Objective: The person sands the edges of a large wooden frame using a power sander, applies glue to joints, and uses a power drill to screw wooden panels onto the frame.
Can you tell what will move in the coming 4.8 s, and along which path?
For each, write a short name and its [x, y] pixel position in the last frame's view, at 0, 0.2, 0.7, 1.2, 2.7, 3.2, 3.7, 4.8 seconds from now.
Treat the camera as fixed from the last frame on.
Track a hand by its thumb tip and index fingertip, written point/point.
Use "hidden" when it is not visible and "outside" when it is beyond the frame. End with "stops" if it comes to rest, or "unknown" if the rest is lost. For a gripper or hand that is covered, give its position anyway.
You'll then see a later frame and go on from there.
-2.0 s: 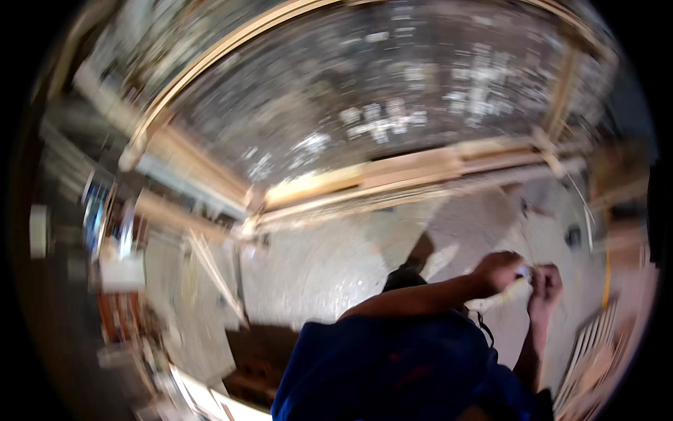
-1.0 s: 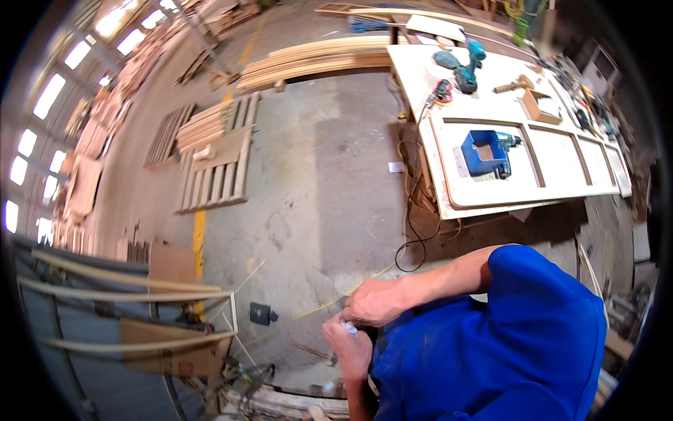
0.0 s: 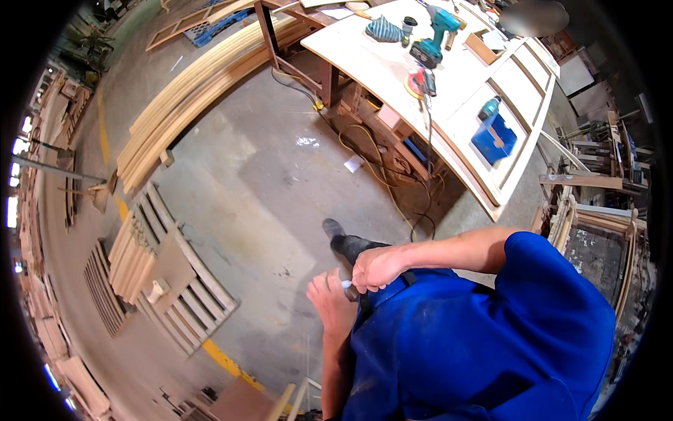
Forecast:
small white glue bottle: [348, 287] [313, 231] [252, 134] [212, 86] [225, 7] [209, 1] outside outside
orange-handled pliers: hidden hidden hidden hidden [338, 15] [348, 16] outside outside
left hand: [347, 286]/[337, 268] [314, 239]/[306, 215] [252, 144]/[258, 126] [208, 91]/[219, 79] [226, 10]/[235, 2] outside outside outside
right hand: [360, 285]/[369, 293] [324, 228]/[335, 231] [256, 132]/[267, 136] [262, 45]/[260, 49] [334, 19]/[338, 23] [356, 14]/[351, 15] outside outside

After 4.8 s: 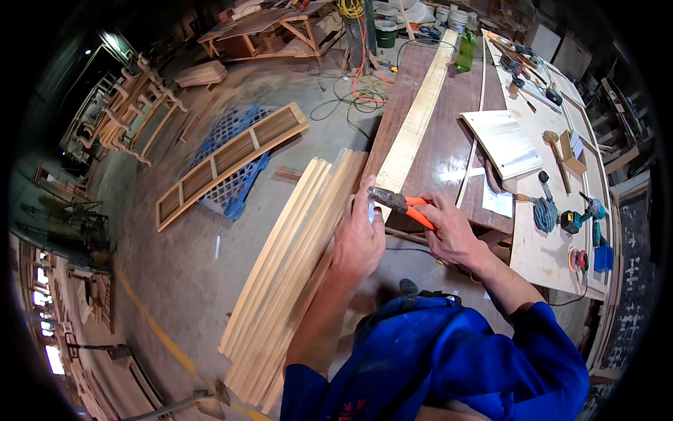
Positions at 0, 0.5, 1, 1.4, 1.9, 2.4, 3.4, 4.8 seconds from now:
small white glue bottle: [371, 212] [374, 217] [381, 228] [400, 220] [440, 251] [545, 284] [591, 351] [594, 353]
orange-handled pliers: [405, 205] [410, 211] [420, 217] [435, 215] [473, 236] [562, 291] [576, 373] [584, 373]
left hand: [374, 211]/[368, 179] [379, 216]/[374, 185] [397, 234]/[401, 222] [410, 225]/[397, 205] [441, 258]/[461, 244] [543, 292]/[552, 278] [593, 351]/[586, 354] [595, 355]/[593, 357]
right hand: [432, 227]/[414, 206] [436, 229]/[420, 212] [448, 232]/[435, 219] [460, 233]/[452, 221] [494, 251]/[490, 243] [565, 313]/[567, 302] [569, 386]/[574, 379] [580, 376]/[581, 374]

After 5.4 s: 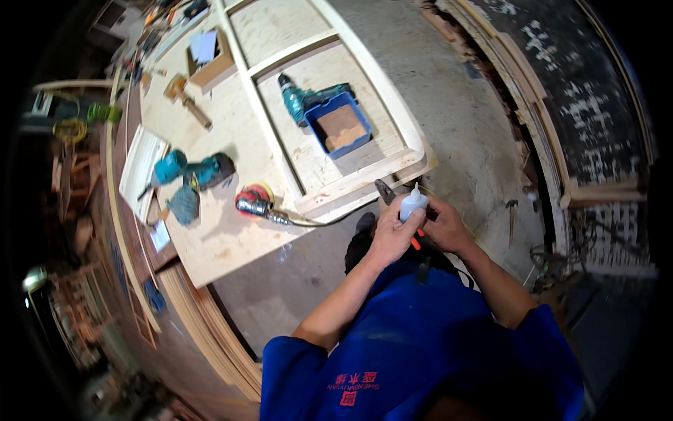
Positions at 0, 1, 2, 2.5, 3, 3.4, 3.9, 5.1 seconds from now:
small white glue bottle: [413, 205] [352, 216] [352, 217] [352, 216] [353, 214] [410, 198] [421, 191] [421, 191]
orange-handled pliers: [400, 210] [302, 252] [300, 251] stops
left hand: [421, 212]/[420, 202] [285, 238]/[287, 246] [288, 238]/[288, 247] [288, 238]/[289, 247] [287, 239]/[287, 249] [281, 241]/[282, 251] stops
right hand: [413, 219]/[415, 210] [349, 219]/[351, 216] [349, 218]/[352, 216] [349, 219]/[352, 217] [351, 218]/[353, 214] [407, 202]/[406, 197] [420, 191]/[421, 189] [419, 192]/[420, 192]

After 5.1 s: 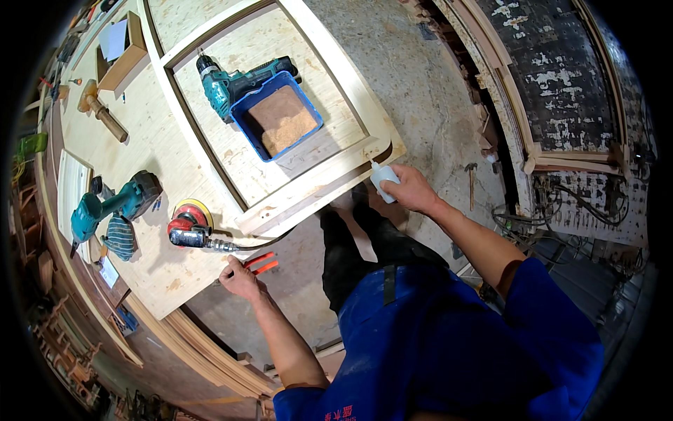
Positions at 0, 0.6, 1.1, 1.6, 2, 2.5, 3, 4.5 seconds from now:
small white glue bottle: [385, 181] [391, 163] [277, 107] [282, 103] [293, 98] [189, 174] [168, 290] [144, 294]
orange-handled pliers: [250, 265] [251, 266] [254, 265] [251, 281] [205, 277] [146, 265] stops
blue plastic bin: [277, 117] [277, 117] [277, 117] [277, 117] [294, 113] [196, 196] [180, 296] [154, 299]
red and yellow air sander: [190, 226] [190, 226] [190, 226] [190, 226] [190, 226] [190, 226] [189, 232] [338, 205]
long wooden frame: [242, 58] [242, 58] [242, 58] [242, 58] [242, 58] [242, 58] [242, 58] [218, 60]
left hand: [228, 255]/[232, 265] [230, 255]/[234, 265] [237, 251]/[239, 261] [235, 270]/[237, 276] [191, 264]/[191, 267] [159, 267]/[154, 262] [190, 315]/[186, 301] [227, 153]/[199, 149]
right hand: [384, 184]/[384, 181] [388, 164]/[386, 155] [281, 110]/[278, 96] [298, 91]/[294, 73] [331, 103]/[336, 111] [231, 170]/[249, 172] [186, 266]/[167, 239] [334, 222]/[338, 191]

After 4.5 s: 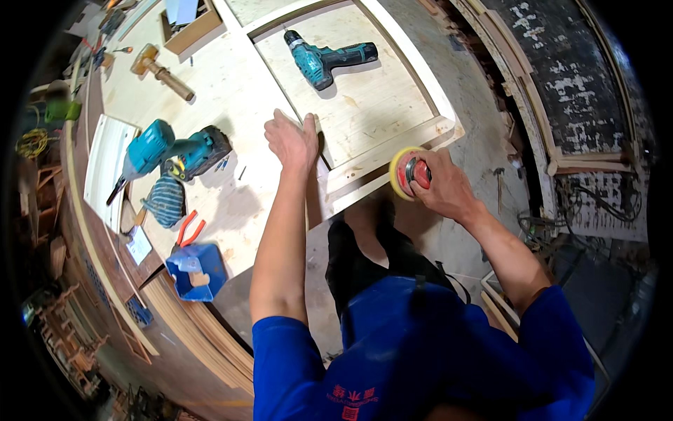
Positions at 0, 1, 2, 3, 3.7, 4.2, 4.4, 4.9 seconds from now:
red and yellow air sander: [412, 174] [423, 146] [442, 128] [360, 170] [350, 176] [344, 177] [316, 198] [267, 187]
long wooden frame: [305, 37] [298, 13] [300, 39] [302, 35] [304, 29] [304, 25] [299, 9] [299, 9]
left hand: [307, 121]/[275, 115] [292, 126]/[269, 114] [300, 125]/[275, 114] [307, 121]/[279, 109] [307, 121]/[278, 109] [301, 120]/[277, 111] [257, 152]/[240, 143] [279, 215]/[275, 218]
right hand: [415, 184]/[420, 155] [423, 150]/[429, 136] [442, 131]/[449, 114] [367, 181]/[367, 154] [352, 189]/[349, 171] [350, 190]/[347, 176] [322, 216]/[313, 194] [301, 219]/[285, 187]

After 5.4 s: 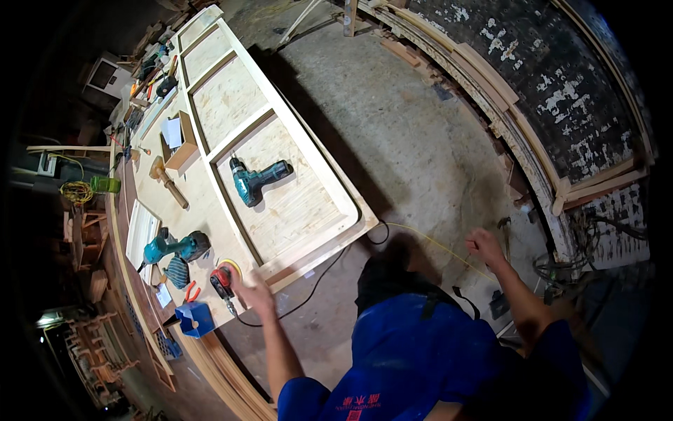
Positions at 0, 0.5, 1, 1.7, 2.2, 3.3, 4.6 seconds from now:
small teal cordless drill: [253, 180] [253, 180] [253, 180] [248, 185] [211, 122] [223, 110] [215, 110]
pale wooden panel: [142, 234] [142, 234] [142, 234] [142, 234] [142, 234] [142, 234] [118, 188]
left hand: [250, 272]/[234, 270] [429, 146]/[401, 117] [309, 124]/[302, 133] [274, 171]/[280, 185] [240, 111]/[241, 129] [157, 245]/[162, 248] [131, 193]/[133, 195]
right hand: [472, 231]/[465, 235] [426, 105]/[392, 116] [344, 107]/[329, 98] [272, 98]/[261, 102] [234, 115]/[240, 120] [246, 106]/[250, 97] [238, 107]/[244, 99]

